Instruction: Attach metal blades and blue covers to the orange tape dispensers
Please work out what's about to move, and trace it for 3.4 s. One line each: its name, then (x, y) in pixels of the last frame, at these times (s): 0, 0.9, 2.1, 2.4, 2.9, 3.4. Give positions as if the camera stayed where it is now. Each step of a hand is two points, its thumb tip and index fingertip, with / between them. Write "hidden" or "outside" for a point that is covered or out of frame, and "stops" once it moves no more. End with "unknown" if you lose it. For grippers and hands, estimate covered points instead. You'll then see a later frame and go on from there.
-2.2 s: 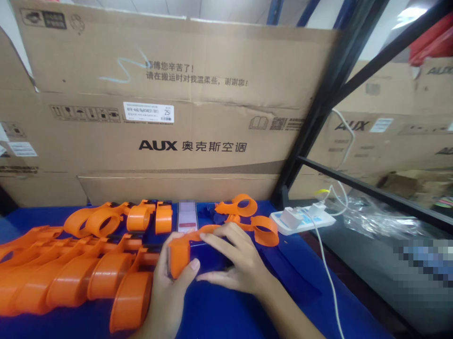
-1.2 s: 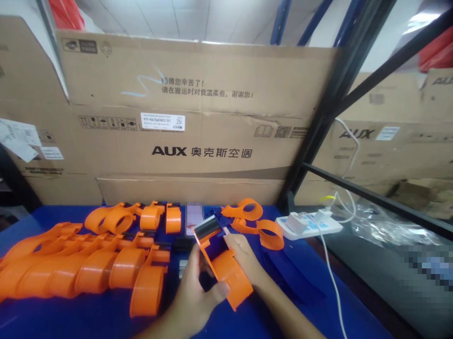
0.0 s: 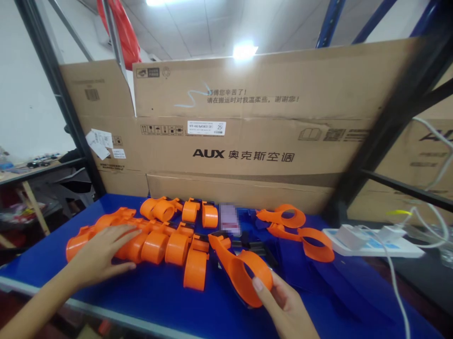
orange tape dispenser: (243, 270) (227, 274) (219, 273) (209, 272) (179, 264) hidden
orange tape dispenser: (133, 243) (135, 244) (131, 232) (136, 237) (140, 232) (213, 264)
orange tape dispenser: hidden hidden (114, 231) (119, 236) (120, 231) (187, 252)
orange tape dispenser: hidden hidden (99, 227) (101, 228) (101, 223) (165, 240)
orange tape dispenser: (196, 265) (196, 265) (196, 265) (186, 264) (158, 256) hidden
left hand: (131, 260)/(141, 229) (135, 257)/(143, 231) (122, 241)/(129, 222) (126, 243)/(132, 224) (125, 241)/(131, 217) (199, 288)/(210, 243)
right hand: (251, 272)/(243, 258) (232, 291)/(221, 277) (218, 288)/(209, 282) (209, 286)/(201, 270) (177, 275)/(171, 256) (223, 251)/(216, 246)

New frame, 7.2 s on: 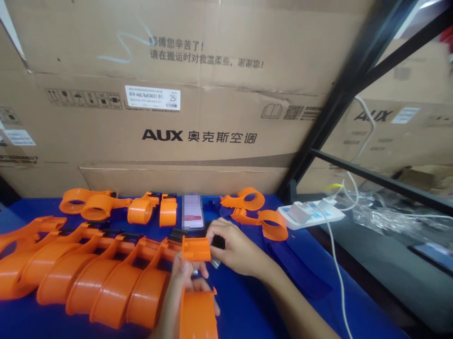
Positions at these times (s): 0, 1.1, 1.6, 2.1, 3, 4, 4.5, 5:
serrated metal blade: (214, 263) (207, 226) (211, 235) (207, 237) (211, 251) (196, 239) stops
black plastic clip: hidden hidden hidden hidden hidden (210, 220) (201, 247) (195, 243)
right hand: (210, 244)/(213, 248) (215, 225)/(217, 220) (219, 234)/(225, 233) (215, 238)/(214, 230) (223, 257)/(215, 244) (217, 224)/(214, 220) (212, 249)/(206, 247) (220, 224)/(213, 218)

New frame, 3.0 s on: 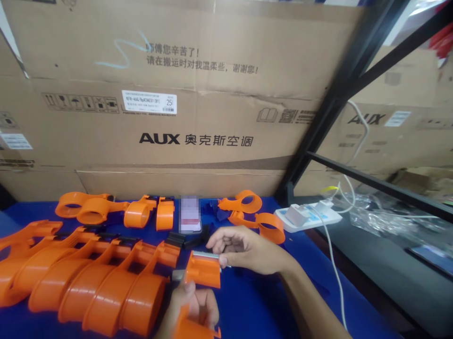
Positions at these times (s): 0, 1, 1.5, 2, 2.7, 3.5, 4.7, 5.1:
orange tape dispenser: (198, 306) (198, 300) (200, 300) (194, 298) (197, 303) (199, 301) (199, 308) (200, 308)
serrated metal blade: (206, 255) (192, 243) (190, 244) (190, 241) (196, 243) (182, 246) (192, 252) (191, 251)
black plastic clip: hidden (206, 224) (196, 251) (190, 247) (197, 250) (184, 254) (193, 260) (192, 260)
small blue plastic cover: hidden hidden hidden hidden hidden (217, 239) (209, 256) (208, 254)
left hand: (190, 274)/(208, 321) (189, 262)/(197, 265) (194, 262)/(200, 260) (191, 255)/(198, 279) (198, 258)/(204, 285) (194, 255)/(195, 266) (201, 263)/(195, 259) (199, 263)/(196, 260)
right hand: (218, 261)/(211, 248) (213, 228)/(210, 223) (208, 253)/(201, 251) (215, 227)/(209, 221) (214, 226)/(213, 224) (211, 236)/(213, 239) (204, 283)/(229, 273) (203, 274)/(228, 269)

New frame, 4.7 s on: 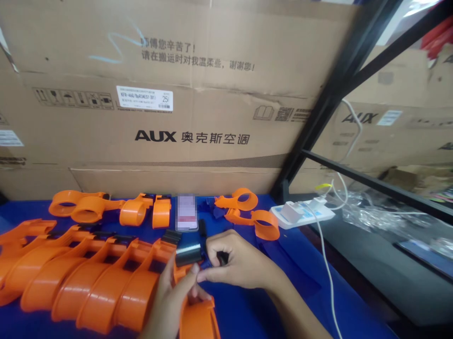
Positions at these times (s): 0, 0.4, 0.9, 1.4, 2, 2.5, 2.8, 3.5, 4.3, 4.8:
orange tape dispenser: (195, 303) (196, 304) (193, 301) (200, 312) (201, 309) (200, 308) (200, 308) (200, 307) (198, 301) (202, 304)
black plastic clip: (189, 257) (188, 257) (187, 255) (197, 265) hidden hidden hidden hidden hidden hidden
small blue plastic cover: (205, 252) (204, 251) (202, 253) (215, 275) (202, 268) (198, 260) (198, 261) (198, 260) (190, 255) (189, 257)
long curved blue plastic cover: hidden hidden hidden hidden hidden hidden hidden (231, 247) (231, 244) (209, 269)
left hand: (197, 260)/(192, 256) (195, 260)/(192, 257) (195, 260)/(191, 266) (210, 270)/(215, 271) (202, 262)/(206, 260) (198, 257)/(207, 263) (197, 257)/(208, 263) (197, 257)/(205, 260) (190, 254)/(201, 255) (189, 259)/(198, 249)
right hand: (199, 279)/(224, 269) (199, 270)/(224, 265) (196, 275)/(222, 269) (207, 253)/(193, 234) (196, 258)/(202, 243) (206, 228)/(203, 236) (247, 226)/(236, 212) (233, 223)/(229, 215) (235, 216)/(224, 213) (201, 244)/(197, 231)

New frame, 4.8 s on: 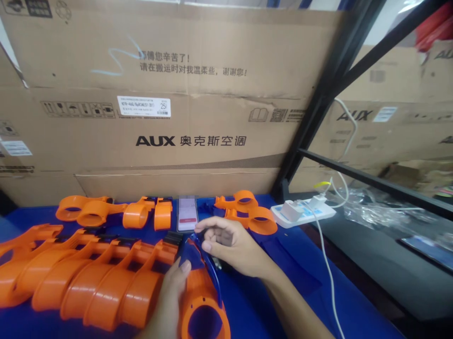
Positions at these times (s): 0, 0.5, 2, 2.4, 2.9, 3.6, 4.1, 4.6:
orange tape dispenser: (202, 301) (207, 296) (196, 265) (197, 266) (201, 268) (207, 252) (207, 261) (222, 233)
orange tape dispenser: (113, 291) (113, 291) (113, 291) (113, 291) (113, 291) (113, 291) (113, 291) (94, 285)
long curved blue plastic cover: (208, 266) (213, 264) (210, 266) (213, 268) (213, 273) (223, 255) hidden hidden
left hand: (190, 257)/(199, 248) (188, 255)/(195, 242) (197, 264)/(184, 247) (195, 259)/(184, 247) (197, 260)/(184, 249) (200, 279)/(195, 244) (219, 295)/(207, 246) (147, 335)/(162, 272)
right hand: (200, 243)/(196, 230) (203, 254)/(192, 233) (214, 289)/(199, 247) (217, 300)/(200, 250) (219, 301)/(207, 252) (221, 274)/(209, 234) (212, 223)/(217, 233) (220, 216)/(219, 198)

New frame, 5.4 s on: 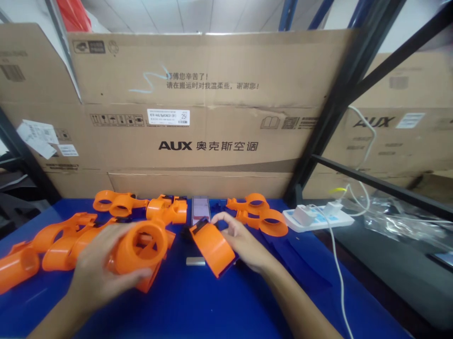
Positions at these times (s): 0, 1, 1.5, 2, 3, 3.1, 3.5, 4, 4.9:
orange tape dispenser: (212, 247) (171, 277) stops
orange tape dispenser: (144, 245) (166, 250) (191, 252) (221, 248) (199, 244) (196, 244) (187, 242) (191, 244) (200, 252)
orange tape dispenser: (119, 250) (140, 253) (126, 258) stops
serrated metal blade: hidden hidden hidden hidden hidden hidden (221, 227) (228, 216) (226, 211)
left hand: (146, 264)/(138, 227) (166, 273)/(160, 230) (194, 278)/(188, 232) (212, 216)/(215, 205) unknown
right hand: (210, 231)/(211, 225) (206, 261)/(204, 263) (218, 221)/(212, 218) (228, 210)/(223, 200) (221, 253)/(227, 252) (221, 253)/(225, 253) (217, 227)/(214, 215) (226, 211)/(224, 214) (232, 209)/(236, 200)

